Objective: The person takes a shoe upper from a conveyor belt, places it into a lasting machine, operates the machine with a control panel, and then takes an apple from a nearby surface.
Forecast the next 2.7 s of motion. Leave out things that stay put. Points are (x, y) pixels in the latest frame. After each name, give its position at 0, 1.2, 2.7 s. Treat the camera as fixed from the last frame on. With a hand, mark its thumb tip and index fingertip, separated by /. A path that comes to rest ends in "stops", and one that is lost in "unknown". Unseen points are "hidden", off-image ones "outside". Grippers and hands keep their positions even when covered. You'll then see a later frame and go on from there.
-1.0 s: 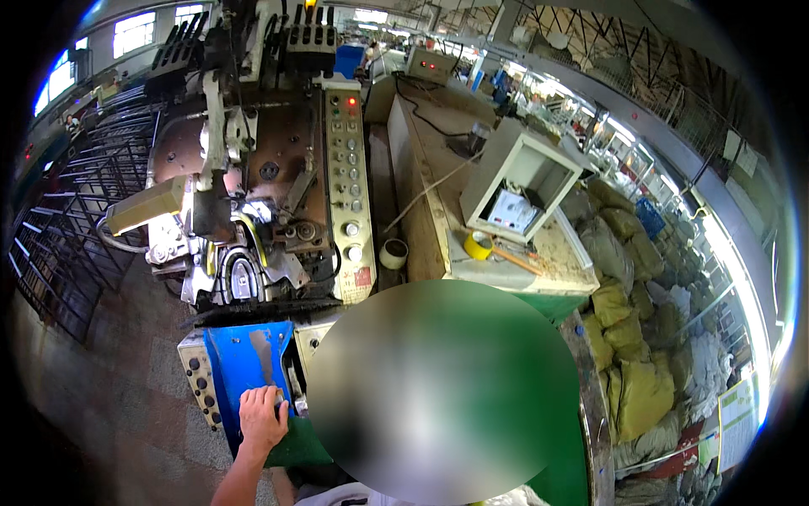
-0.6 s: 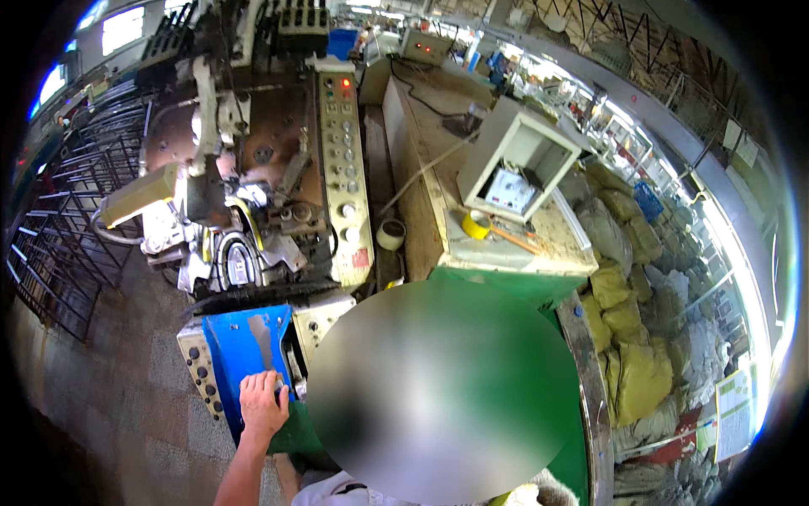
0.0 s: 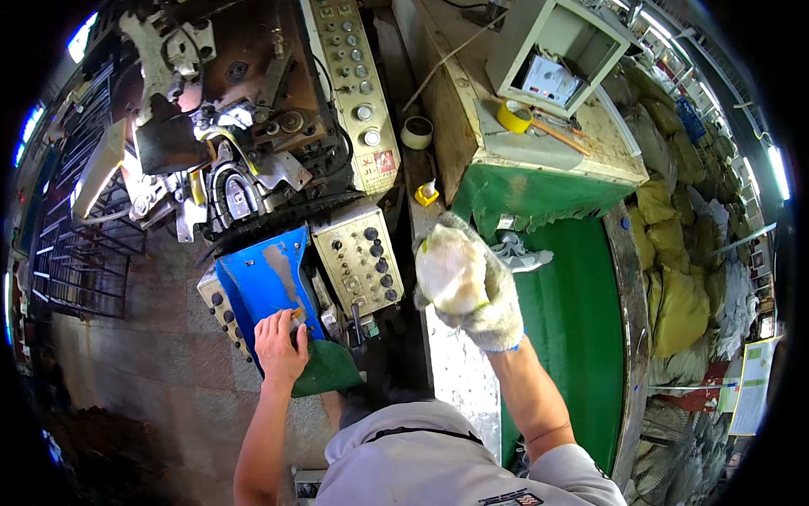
partly eaten apple: (450, 269) (502, 117) (488, 103)
left hand: (301, 327)/(290, 312) (299, 331)/(287, 317) (286, 334)/(273, 318)
right hand: (472, 327)/(445, 222) (506, 108)/(529, 100) (508, 268)/(513, 279)

